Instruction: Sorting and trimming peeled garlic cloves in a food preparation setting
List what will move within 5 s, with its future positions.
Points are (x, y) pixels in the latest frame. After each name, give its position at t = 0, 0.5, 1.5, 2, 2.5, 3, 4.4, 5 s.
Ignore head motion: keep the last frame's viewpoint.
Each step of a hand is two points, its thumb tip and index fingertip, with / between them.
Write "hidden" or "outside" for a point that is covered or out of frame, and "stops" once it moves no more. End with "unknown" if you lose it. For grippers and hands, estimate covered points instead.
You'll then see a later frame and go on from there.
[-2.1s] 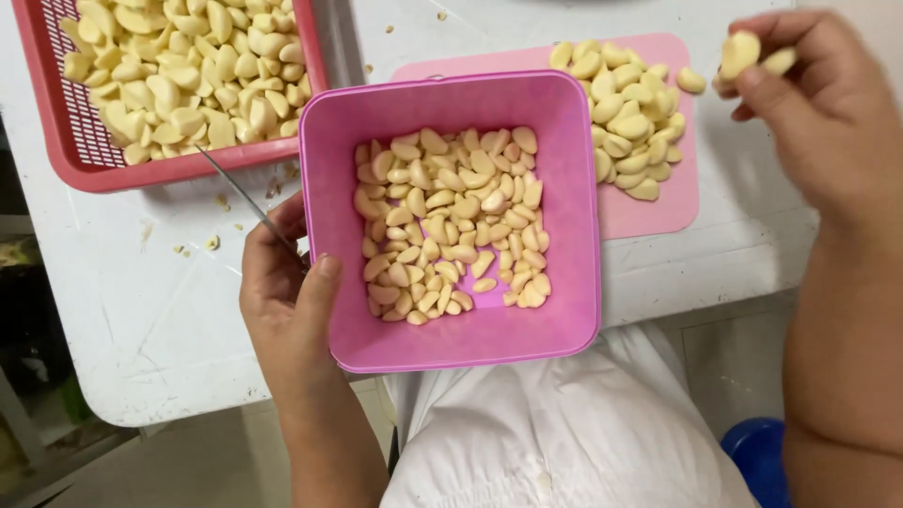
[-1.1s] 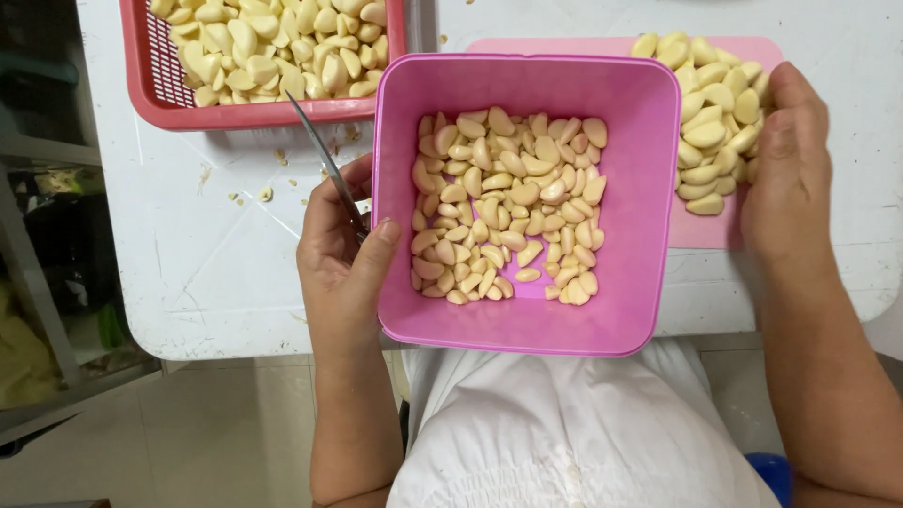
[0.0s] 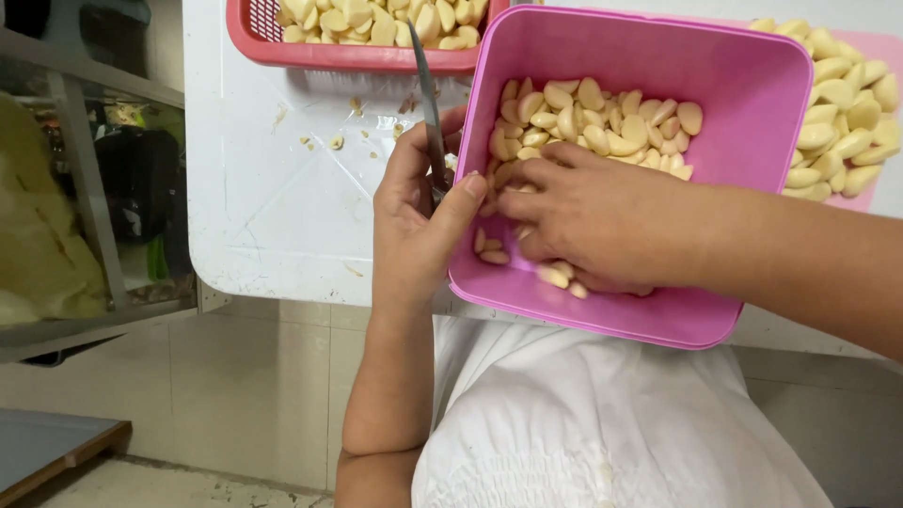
small paring knife: (433, 127) (437, 118) (437, 114) (422, 112) (478, 133) (478, 139) (395, 144) (399, 142)
peeled garlic clove: hidden hidden (568, 82) (566, 115) (498, 144) (489, 158) (616, 212) (614, 199)
left hand: (477, 179)/(460, 121) (482, 175)/(464, 120) (485, 169)/(466, 112) (451, 153)/(433, 91) (474, 161)/(449, 86) (469, 166)/(449, 95) (417, 154)/(398, 100) (407, 164)/(398, 108)
right hand: (565, 274)/(540, 265) (669, 150)/(587, 111) (651, 152)/(571, 118) (568, 139)/(554, 106) (495, 174)/(473, 144) (484, 193)/(455, 166) (595, 253)/(611, 234) (611, 211)/(601, 220)

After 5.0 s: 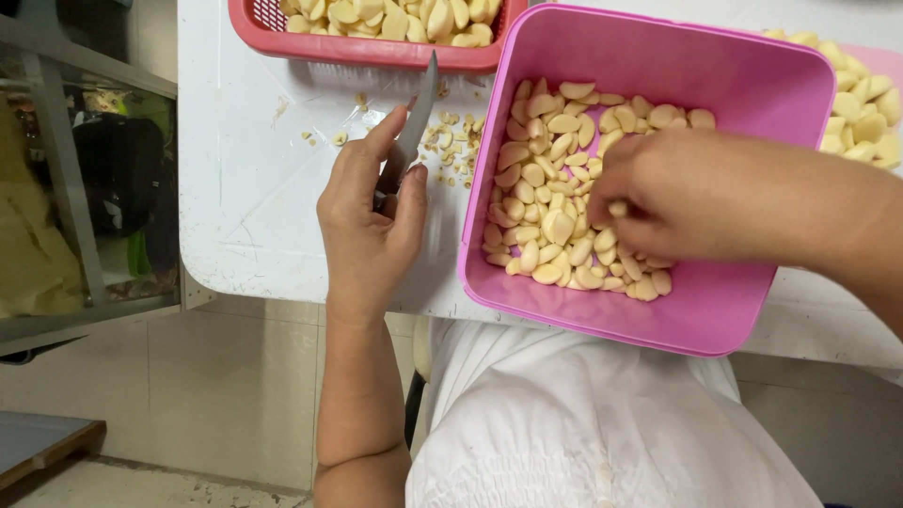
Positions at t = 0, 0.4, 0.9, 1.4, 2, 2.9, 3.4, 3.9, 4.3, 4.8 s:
small paring knife: (404, 148) (392, 140) (472, 128) (509, 141) (534, 147) (361, 125) (367, 137) (376, 136) (373, 148) (368, 162)
peeled garlic clove: (618, 209) (601, 174) (570, 109) (555, 144) (564, 153) hidden hidden hidden hidden hidden
peeled garlic clove: hidden hidden (522, 141) (513, 169) hidden hidden hidden hidden hidden hidden
left hand: (411, 170)/(404, 114) (412, 165)/(387, 109) (469, 166)/(446, 88) (502, 177)/(490, 98) (511, 185)/(523, 110) (384, 160)/(343, 85) (395, 157)/(338, 94) (404, 167)/(356, 96) (402, 178)/(354, 114) (407, 199)/(366, 132)
right hand: (615, 222)/(604, 230) (577, 135)/(523, 118) (531, 157)/(509, 138) (511, 193)/(485, 167) (533, 184)/(516, 185) unknown

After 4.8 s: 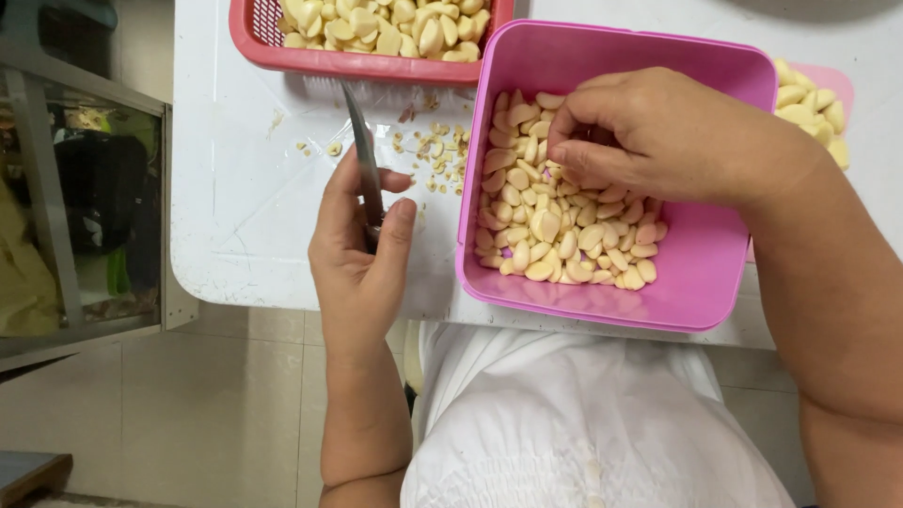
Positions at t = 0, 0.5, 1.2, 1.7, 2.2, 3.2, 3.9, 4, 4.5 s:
small paring knife: (368, 169) (430, 153) (434, 150) (433, 153) (427, 154) (518, 178) (518, 167) (516, 161) (489, 163)
peeled garlic clove: hidden hidden hidden hidden (522, 183) (554, 178) (551, 165) (554, 159) (547, 131)
peeled garlic clove: hidden hidden hidden hidden (496, 207) (527, 201) (519, 197) (517, 191) hidden
left hand: (406, 204)/(367, 141) (486, 215)/(424, 125) (481, 213)/(426, 129) (480, 208)/(425, 128) (480, 204)/(421, 125) (510, 215)/(496, 135) (511, 208)/(494, 121) (510, 202)/(491, 115) (476, 195)/(466, 121)
right hand: (558, 155)/(559, 159) (598, 233)/(550, 256) (610, 186)/(516, 164) (531, 217)/(497, 215) (506, 213)/(501, 208) (541, 214)/(498, 191) (531, 213)/(501, 179) (532, 209)/(497, 169) (505, 163)/(490, 115)

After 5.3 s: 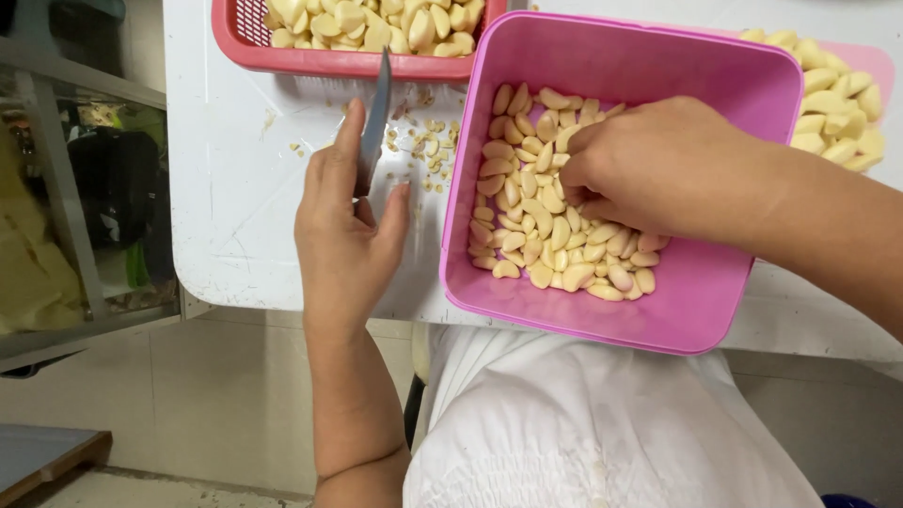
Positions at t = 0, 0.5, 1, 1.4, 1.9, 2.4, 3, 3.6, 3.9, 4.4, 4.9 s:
small paring knife: (368, 152) (493, 182) (524, 173) (514, 158) (380, 155) (372, 140) (431, 141) (414, 140) (414, 135) stops
peeled garlic clove: hidden (562, 184) (530, 204) (510, 193) hidden hidden hidden hidden hidden hidden hidden
left hand: (397, 186)/(351, 108) (481, 216)/(458, 139) (515, 212)/(494, 130) (500, 199)/(475, 114) (388, 190)/(356, 128) (395, 176)/(363, 94) (470, 199)/(409, 100) (468, 191)/(400, 102) stops
right hand: (585, 209)/(595, 207) (561, 179)/(538, 167) (548, 219)/(517, 131) (525, 203)/(493, 92) (483, 105)/(448, 87) (538, 271)/(495, 240) (627, 178)/(585, 120) (572, 236)/(537, 174) (567, 133)/(533, 112) (579, 169)/(511, 135) (555, 228)/(545, 215)

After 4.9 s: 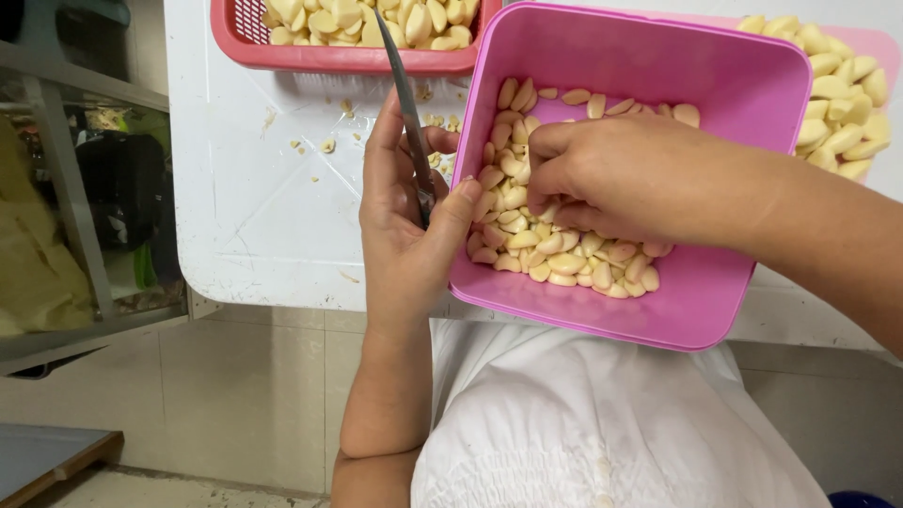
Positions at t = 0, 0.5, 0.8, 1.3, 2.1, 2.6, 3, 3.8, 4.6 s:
small paring knife: (412, 127) (412, 126) (414, 125) (412, 120) (392, 130) (444, 147) (468, 146) (386, 133) (473, 154)
peeled garlic clove: hidden (584, 121) hidden hidden (471, 138) (455, 177) (462, 182) hidden (521, 150)
peeled garlic clove: hidden hidden hidden hidden hidden hidden hidden (575, 153) (479, 183)
left hand: (468, 184)/(400, 96) (469, 186)/(406, 95) (469, 185)/(410, 93) (469, 183)/(410, 91) (428, 171)/(370, 92) (448, 188)/(404, 113) (458, 185)/(443, 114) (392, 177)/(368, 97) (465, 190)/(442, 115)
right hand: (556, 222)/(546, 209) (573, 143)/(568, 126) (541, 145)/(535, 149) (647, 236)/(646, 230) (472, 162)/(445, 124) (464, 196)/(441, 170) (476, 193)/(450, 166) (592, 168)/(591, 158) (489, 203)/(476, 182)

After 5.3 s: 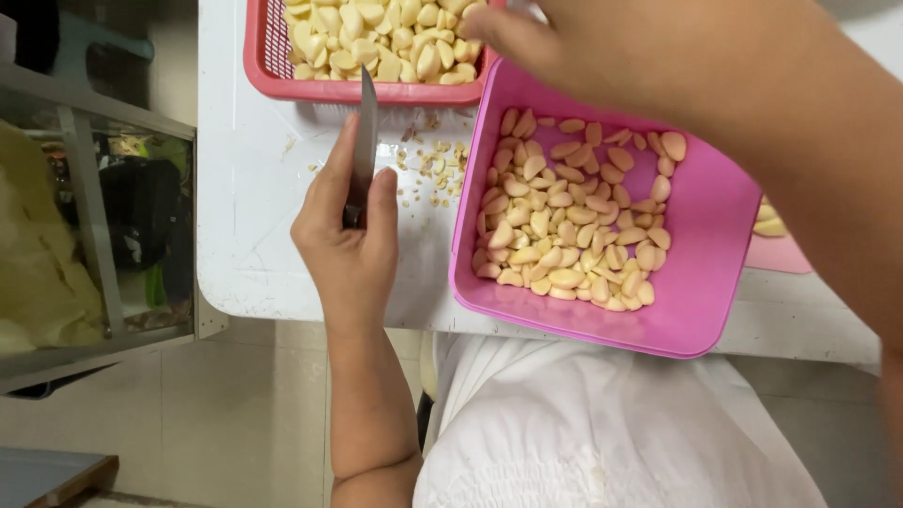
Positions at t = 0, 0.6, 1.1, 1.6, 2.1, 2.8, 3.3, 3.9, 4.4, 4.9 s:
pink square plastic tub: (605, 200) (620, 197) (623, 188) (626, 190) (615, 202) (602, 200) (593, 199) (587, 204) (612, 197) (612, 197)
small paring knife: (364, 155) (446, 156) (439, 150) (422, 147) (434, 157) (432, 157) (440, 158) (273, 38) outside outside
handful of peeled garlic cloves: hidden hidden hidden hidden (588, 201) (600, 59) hidden hidden hidden hidden
left hand: (381, 176)/(352, 122) (485, 210)/(426, 117) (480, 203)/(430, 120) (475, 195)/(414, 125) (475, 201)/(421, 119) (470, 195)/(422, 108) (476, 194)/(433, 109) (307, 77)/(277, 16) outside outside
right hand: (486, 71)/(489, 83) (621, 211)/(587, 222) (584, 197)/(556, 177) (597, 291)/(517, 256) (570, 193)/(534, 183) (610, 4)/(556, 24) outside (545, 55)/(566, 45) (586, 114)/(563, 98) (591, 110)/(565, 78)

